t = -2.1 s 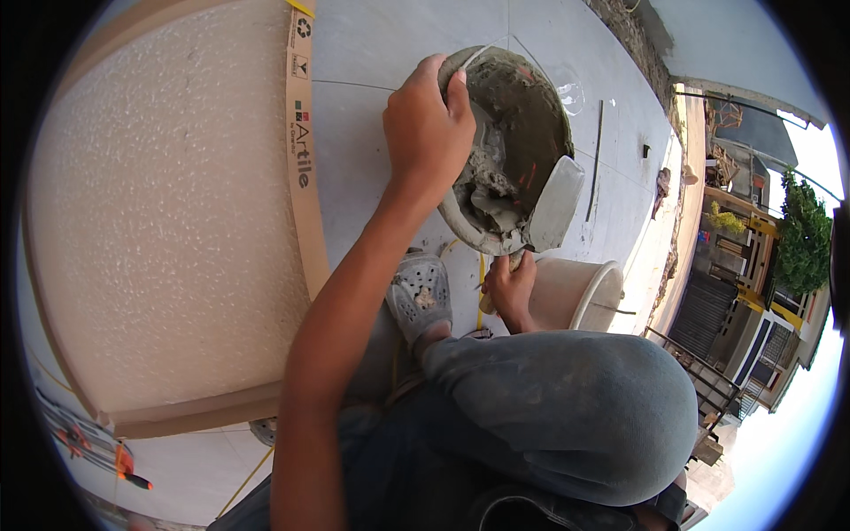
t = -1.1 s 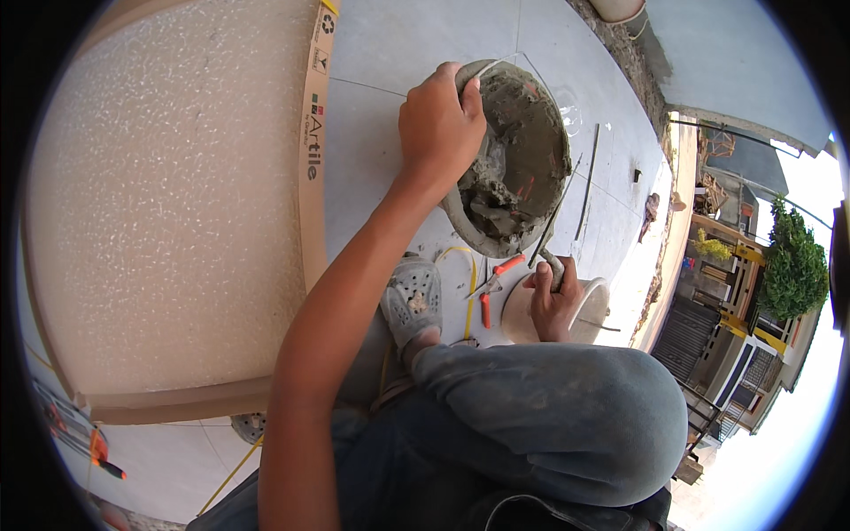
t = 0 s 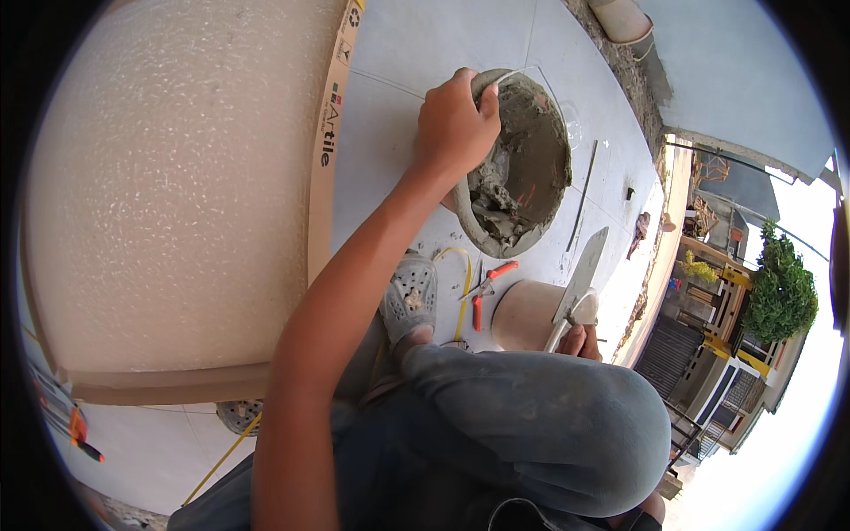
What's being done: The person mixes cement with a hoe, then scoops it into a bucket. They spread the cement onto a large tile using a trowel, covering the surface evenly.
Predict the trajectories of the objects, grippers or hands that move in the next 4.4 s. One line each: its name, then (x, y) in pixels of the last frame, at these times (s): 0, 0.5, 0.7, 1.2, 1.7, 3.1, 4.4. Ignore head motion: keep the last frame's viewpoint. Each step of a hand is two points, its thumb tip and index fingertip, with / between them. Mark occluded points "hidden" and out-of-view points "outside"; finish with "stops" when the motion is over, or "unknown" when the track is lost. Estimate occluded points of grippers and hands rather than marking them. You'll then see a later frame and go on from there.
wooden-handled trowel: (576, 289) (561, 208) (542, 219) (510, 230) (536, 203) (518, 155) (549, 192)
right hand: (579, 319)/(568, 325) (590, 215)/(600, 205) (570, 235)/(582, 234) (520, 228)/(522, 244) (557, 193)/(576, 219) (544, 171)/(546, 173) (576, 214)/(576, 205)

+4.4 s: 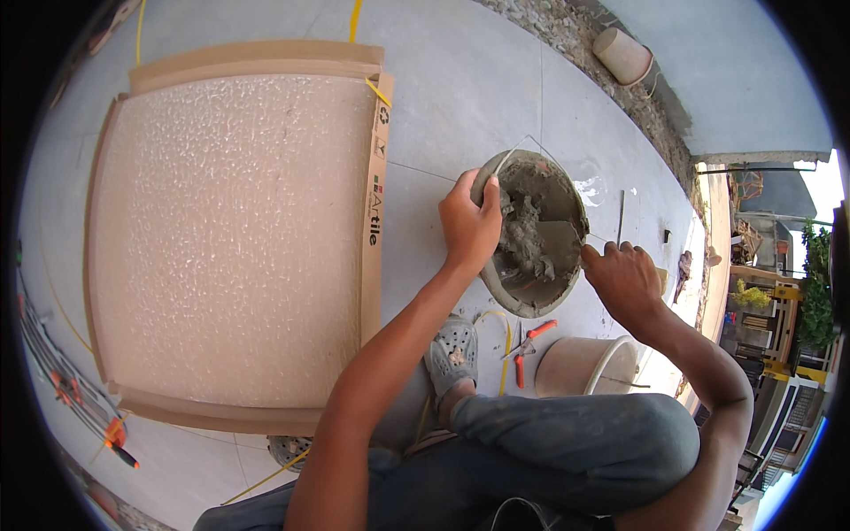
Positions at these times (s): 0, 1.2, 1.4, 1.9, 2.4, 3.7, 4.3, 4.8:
wooden-handled trowel: (571, 250) (543, 233) (545, 245) (536, 271) (565, 256) (577, 236) (539, 252) (535, 243)
left hand: (495, 179)/(490, 175) (493, 189)/(485, 183) (496, 188)/(486, 182) (490, 190)/(480, 182) (475, 190)/(468, 188) (486, 191)/(479, 188) stops
right hand: (598, 266)/(597, 258) (566, 254)/(569, 242) (560, 267)/(567, 258) (538, 282)/(543, 291) (579, 255)/(597, 273) (600, 237)/(618, 249) (554, 248)/(573, 261) (561, 260)/(561, 252)

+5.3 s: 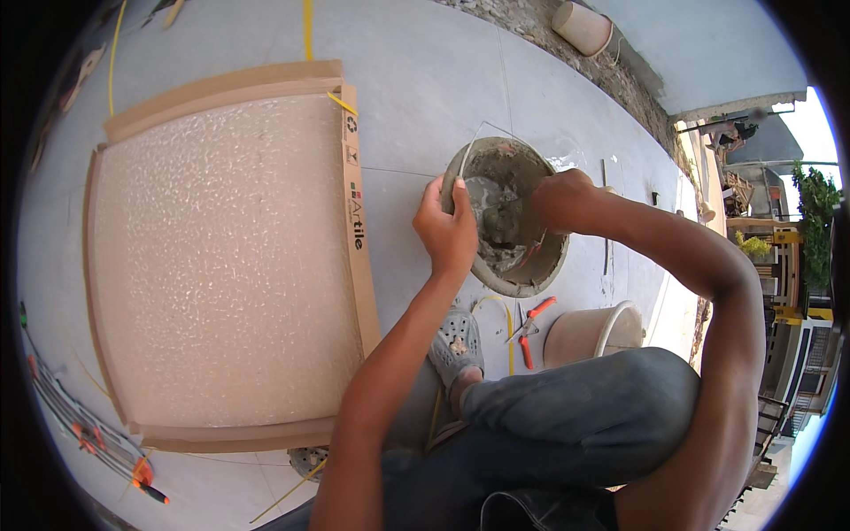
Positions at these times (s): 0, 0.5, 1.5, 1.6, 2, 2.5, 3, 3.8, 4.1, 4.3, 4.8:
wooden-handled trowel: (526, 219) (535, 193) (524, 241) (529, 235) (544, 234) (515, 228) (549, 226) (522, 243) (517, 246) (514, 236) (512, 202)
left hand: (461, 178)/(455, 174) (465, 178)/(460, 175) (461, 188)/(453, 182) (461, 187)/(454, 181) (456, 185)/(445, 180) (458, 183)/(450, 177) (462, 184)/(455, 178) (461, 185)/(455, 180) (465, 184)/(453, 177) (420, 223)/(390, 191) (238, 337)/(215, 312)
right hand: (555, 216)/(557, 213) (563, 200)/(565, 201) (517, 235)/(528, 248) (527, 227)/(538, 242) (573, 230)/(595, 252) (532, 233)/(542, 240) (574, 223)/(589, 227) (538, 261)/(545, 258) (544, 265)/(545, 264) (544, 259)/(539, 256) (546, 238)/(549, 250)

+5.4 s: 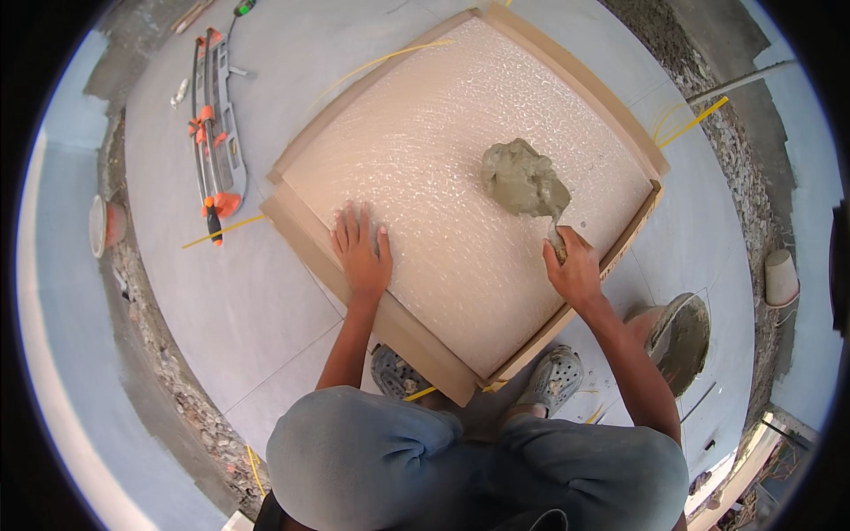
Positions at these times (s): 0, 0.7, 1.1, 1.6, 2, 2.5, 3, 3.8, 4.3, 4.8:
wooden-handled trowel: (538, 196) (532, 172) (498, 140) (499, 160) (494, 106) (416, 111) (476, 96) (532, 139) (472, 232) (510, 196)
left hand: (383, 229)/(362, 204) (346, 235)/(322, 222) (346, 243)/(323, 228) (347, 237)/(324, 222) (346, 237)/(323, 224) (344, 243)/(324, 226) (344, 237)/(326, 222) (336, 241)/(317, 228) stops
right hand: (549, 242)/(557, 234) (559, 216)/(566, 207) (525, 144)/(539, 139) (523, 160)/(546, 179) (522, 125)/(537, 145) (441, 120)/(461, 136) (483, 97)/(499, 100) (557, 157)/(573, 160) (498, 249)/(507, 253) (538, 214)/(553, 215)

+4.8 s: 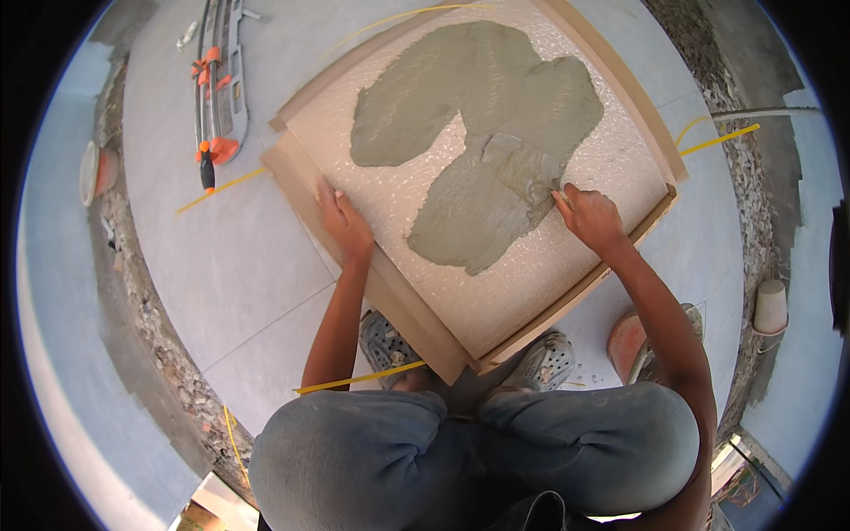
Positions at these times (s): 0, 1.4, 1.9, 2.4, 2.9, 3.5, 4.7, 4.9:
wooden-handled trowel: (529, 173) (504, 217) (587, 87) (469, 145) (489, 48) (520, 43) (530, 15) (527, 14)
left hand: (336, 194)/(322, 179) (354, 223)/(342, 208) (362, 227)/(348, 210) (366, 229)/(350, 213) (367, 225)/(351, 213) (377, 223)/(353, 208) stops
right hand: (555, 197)/(570, 199) (525, 243)/(532, 261) (588, 100)/(584, 117) (501, 154)/(519, 174) (511, 65)/(525, 84) (541, 62)/(551, 78) (548, 24)/(557, 31) (546, 22)/(556, 29)

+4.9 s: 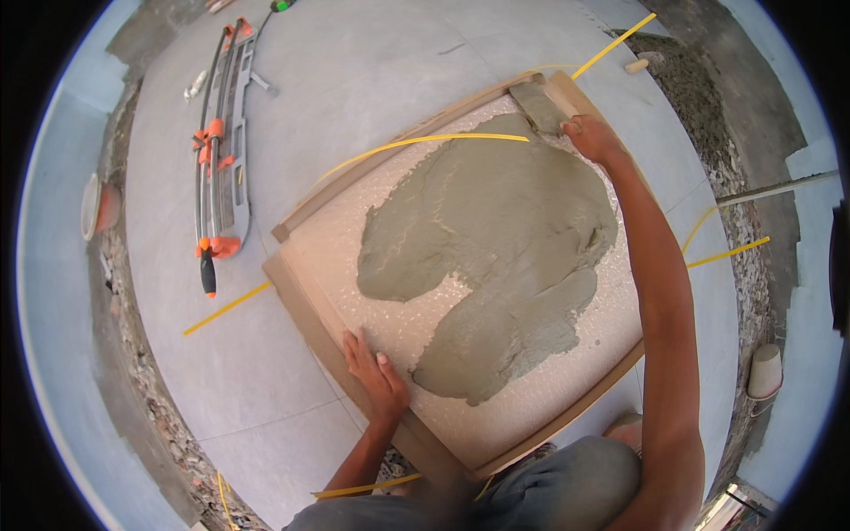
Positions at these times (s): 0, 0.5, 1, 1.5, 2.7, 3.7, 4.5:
wooden-handled trowel: (543, 112) (504, 145) (399, 204) (406, 285) (480, 334) (551, 272) (558, 186)
left hand: (381, 355)/(360, 331) (380, 352)/(361, 328) (371, 352)/(355, 326) (339, 368)/(315, 345) (354, 358)/(329, 329) (352, 357)/(328, 327) (365, 352)/(340, 323)
right hand: (563, 124)/(571, 128) (527, 158)/(534, 163) (429, 217)/(442, 220) (433, 291)/(446, 281) (510, 353)/(523, 349) (563, 281)/(574, 285) (577, 214)/(580, 218)

